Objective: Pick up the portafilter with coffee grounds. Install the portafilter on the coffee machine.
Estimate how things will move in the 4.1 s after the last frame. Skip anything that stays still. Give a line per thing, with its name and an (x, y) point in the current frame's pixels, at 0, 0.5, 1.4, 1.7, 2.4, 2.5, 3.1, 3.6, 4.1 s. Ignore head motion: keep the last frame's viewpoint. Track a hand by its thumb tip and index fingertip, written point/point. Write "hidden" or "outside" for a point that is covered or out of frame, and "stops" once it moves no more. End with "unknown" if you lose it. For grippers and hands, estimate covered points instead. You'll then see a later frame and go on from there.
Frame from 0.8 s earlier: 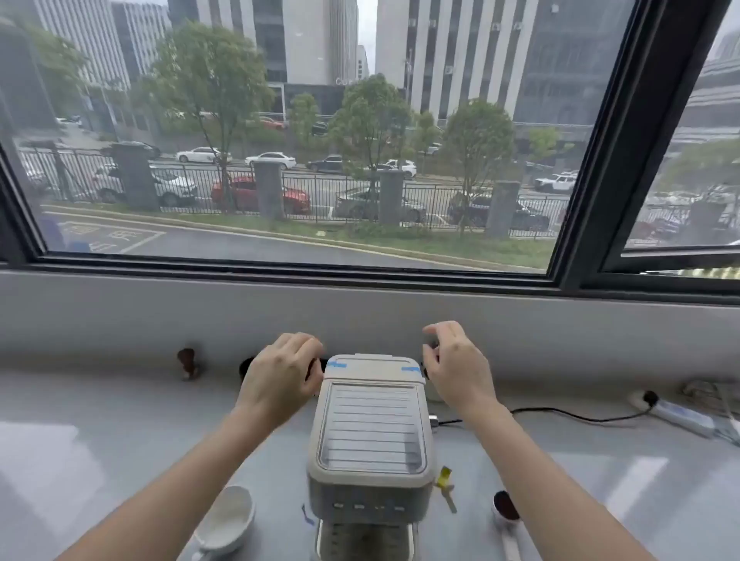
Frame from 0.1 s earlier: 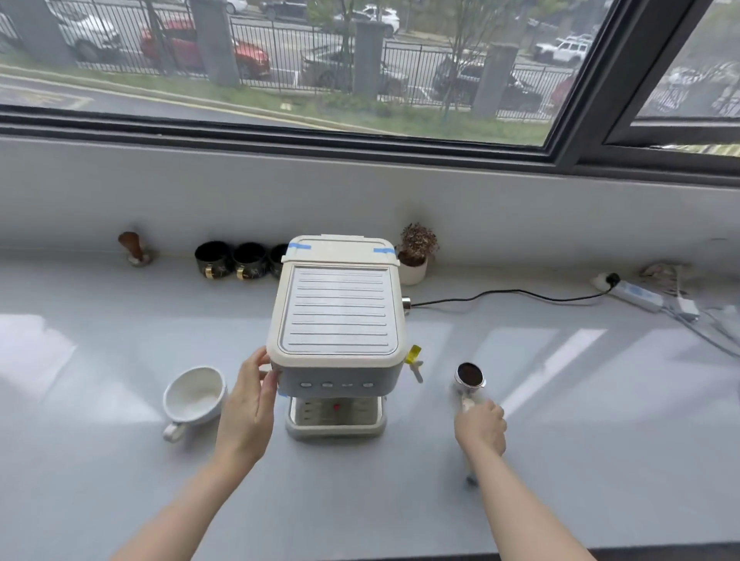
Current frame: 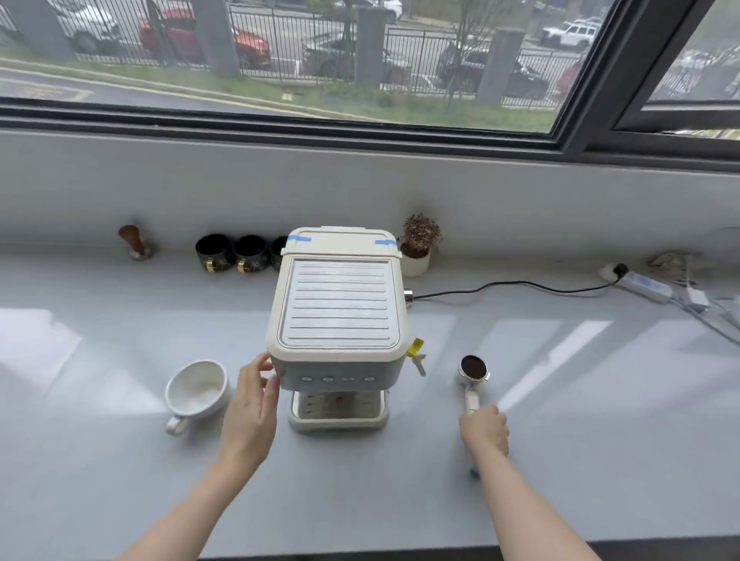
portafilter with cream handle: (472, 396) (456, 405) (373, 434) (320, 436) (300, 408) (295, 406) (270, 390) (311, 412) (309, 413)
left hand: (276, 375)/(277, 352) (291, 412)/(285, 392) (359, 466)/(349, 461) (304, 465)/(288, 473) (294, 423)/(278, 439) (296, 414)/(282, 426) (277, 399)/(268, 399) (310, 431)/(302, 433) (323, 433)/(309, 438)
right hand: (473, 421)/(485, 418) (439, 417)/(447, 423) (361, 457)/(359, 462) (449, 365)/(442, 350) (361, 290)/(378, 268) stops

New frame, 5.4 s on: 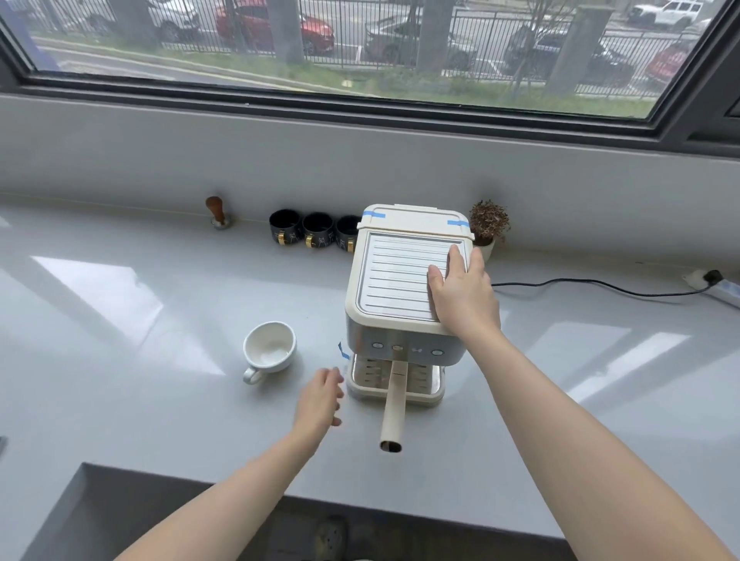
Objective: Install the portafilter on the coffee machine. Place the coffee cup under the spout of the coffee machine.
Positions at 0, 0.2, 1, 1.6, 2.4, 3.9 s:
white coffee cup: (269, 348) (268, 348) (309, 349) (396, 371) stops
left hand: (334, 372)/(342, 383) (245, 365)/(248, 366) (288, 371)/(297, 382) (368, 370)/(376, 382) (363, 336)/(347, 287) (380, 358)/(371, 304)
right hand: (437, 264)/(457, 245) (436, 263)/(454, 246) (435, 264)/(451, 251) (436, 264)/(455, 245) (454, 274)/(450, 257) (435, 354)/(449, 311)

